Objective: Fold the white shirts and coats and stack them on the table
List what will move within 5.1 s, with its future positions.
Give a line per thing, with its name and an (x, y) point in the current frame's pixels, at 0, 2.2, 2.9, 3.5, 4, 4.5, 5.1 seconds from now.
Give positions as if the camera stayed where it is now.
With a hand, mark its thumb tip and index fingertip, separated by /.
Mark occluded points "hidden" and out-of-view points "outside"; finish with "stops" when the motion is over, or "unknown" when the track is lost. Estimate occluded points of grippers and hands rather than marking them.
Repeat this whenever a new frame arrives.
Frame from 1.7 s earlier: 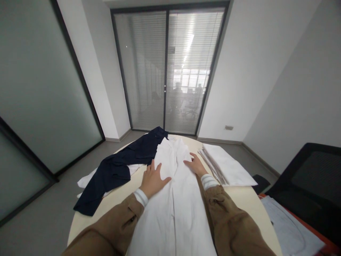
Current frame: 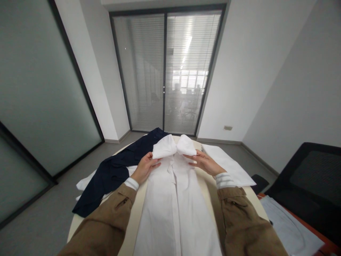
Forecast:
white shirt: (175, 196) (184, 211) (180, 214) (177, 214) (175, 210) (175, 209) (178, 213)
left hand: (158, 160)/(156, 157) (154, 206)/(161, 171) (155, 171)/(157, 171) (156, 173)/(158, 169) (158, 169)/(157, 169) (155, 166)/(153, 158) (156, 169)/(157, 165)
right hand: (193, 157)/(187, 152) (193, 182)/(188, 176) (190, 179)/(185, 166) (191, 173)/(188, 166) (191, 174)/(187, 166) (194, 173)/(189, 166) (192, 174)/(188, 169)

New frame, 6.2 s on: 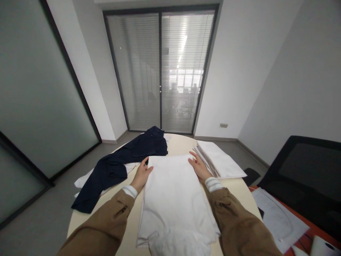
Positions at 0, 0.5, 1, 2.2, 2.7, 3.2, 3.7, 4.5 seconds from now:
white shirt: (174, 199) (173, 188) (170, 182) (170, 181) (169, 179) (169, 177) (170, 175) (170, 174)
left hand: (155, 166)/(149, 157) (155, 166)/(148, 156) (157, 171)/(158, 163) (149, 174)/(147, 168) (153, 174)/(154, 171) (158, 183)/(157, 169) (158, 180)/(157, 171) (154, 193)/(159, 193)
right hand: (188, 159)/(188, 152) (186, 162)/(190, 150) (180, 170)/(182, 157) (188, 171)/(190, 166) (187, 176)/(184, 174) (189, 188)/(182, 169) (189, 181)/(186, 168) (190, 193)/(190, 186)

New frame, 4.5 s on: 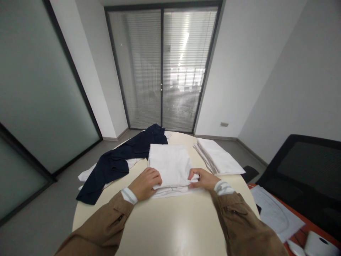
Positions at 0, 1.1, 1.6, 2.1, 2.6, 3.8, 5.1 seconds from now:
white shirt: (170, 169) (171, 169) (171, 169) (170, 170) (171, 170) (171, 172) (175, 200)
left hand: (156, 186)/(160, 186) (158, 193)/(158, 188) (161, 189)/(162, 187) (162, 191)/(163, 192) (151, 192)/(161, 190) (160, 204)/(160, 199) (173, 186)/(178, 176)
right hand: (190, 187)/(190, 181) (192, 189)/(190, 180) (194, 192)/(189, 179) (196, 191)/(189, 177) (196, 183)/(189, 177) (185, 170)/(183, 164) (175, 177)/(175, 163)

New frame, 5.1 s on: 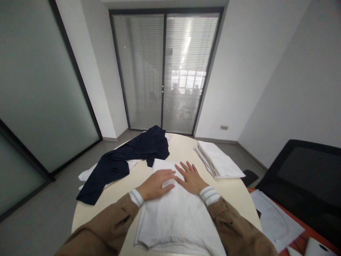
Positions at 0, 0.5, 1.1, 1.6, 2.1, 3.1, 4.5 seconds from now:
white shirt: (175, 203) (174, 203) (173, 203) (172, 194) (176, 181) (174, 177) (178, 181)
left hand: (174, 188)/(178, 179) (165, 171)/(163, 162) (158, 163)/(155, 158) (152, 156)/(150, 152) (160, 166)/(157, 160) (156, 166)/(156, 160) (158, 168)/(158, 164)
right hand: (175, 179)/(175, 166) (182, 168)/(184, 162) (186, 166)/(188, 160) (185, 164)/(187, 158) (189, 162)/(190, 154) (191, 174)/(186, 162) (196, 170)/(195, 168)

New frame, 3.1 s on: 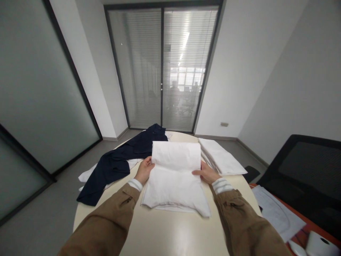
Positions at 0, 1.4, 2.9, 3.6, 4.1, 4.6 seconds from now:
left hand: (157, 164)/(156, 158) (159, 166)/(159, 162) (175, 179)/(177, 167) (176, 181)/(175, 167) (177, 177)/(173, 165) (176, 176)/(170, 163)
right hand: (193, 172)/(188, 160) (197, 168)/(196, 166) (195, 164)/(191, 163) (176, 172)/(176, 164) (177, 168)/(176, 162) (177, 167)/(177, 161)

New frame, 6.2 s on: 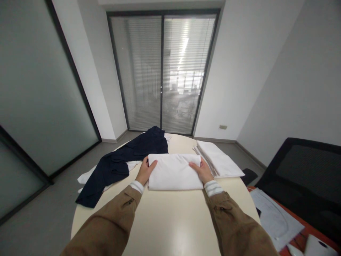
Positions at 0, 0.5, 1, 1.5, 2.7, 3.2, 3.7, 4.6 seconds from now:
white shirt: (175, 171) (174, 169) (196, 148) (219, 153) (220, 155) stops
left hand: (157, 161)/(152, 156) (157, 160)/(154, 157) (158, 162)/(159, 163) (161, 165)/(160, 164) (161, 166)/(160, 165) (161, 167)/(161, 166) (146, 164)/(149, 160) (143, 157)/(145, 156)
right hand: (190, 163)/(191, 158) (188, 168)/(185, 162) (211, 154)/(213, 148) (227, 156)/(226, 154) (235, 159)/(251, 159) (210, 159)/(213, 153) (195, 161)/(196, 151) (186, 167)/(186, 163)

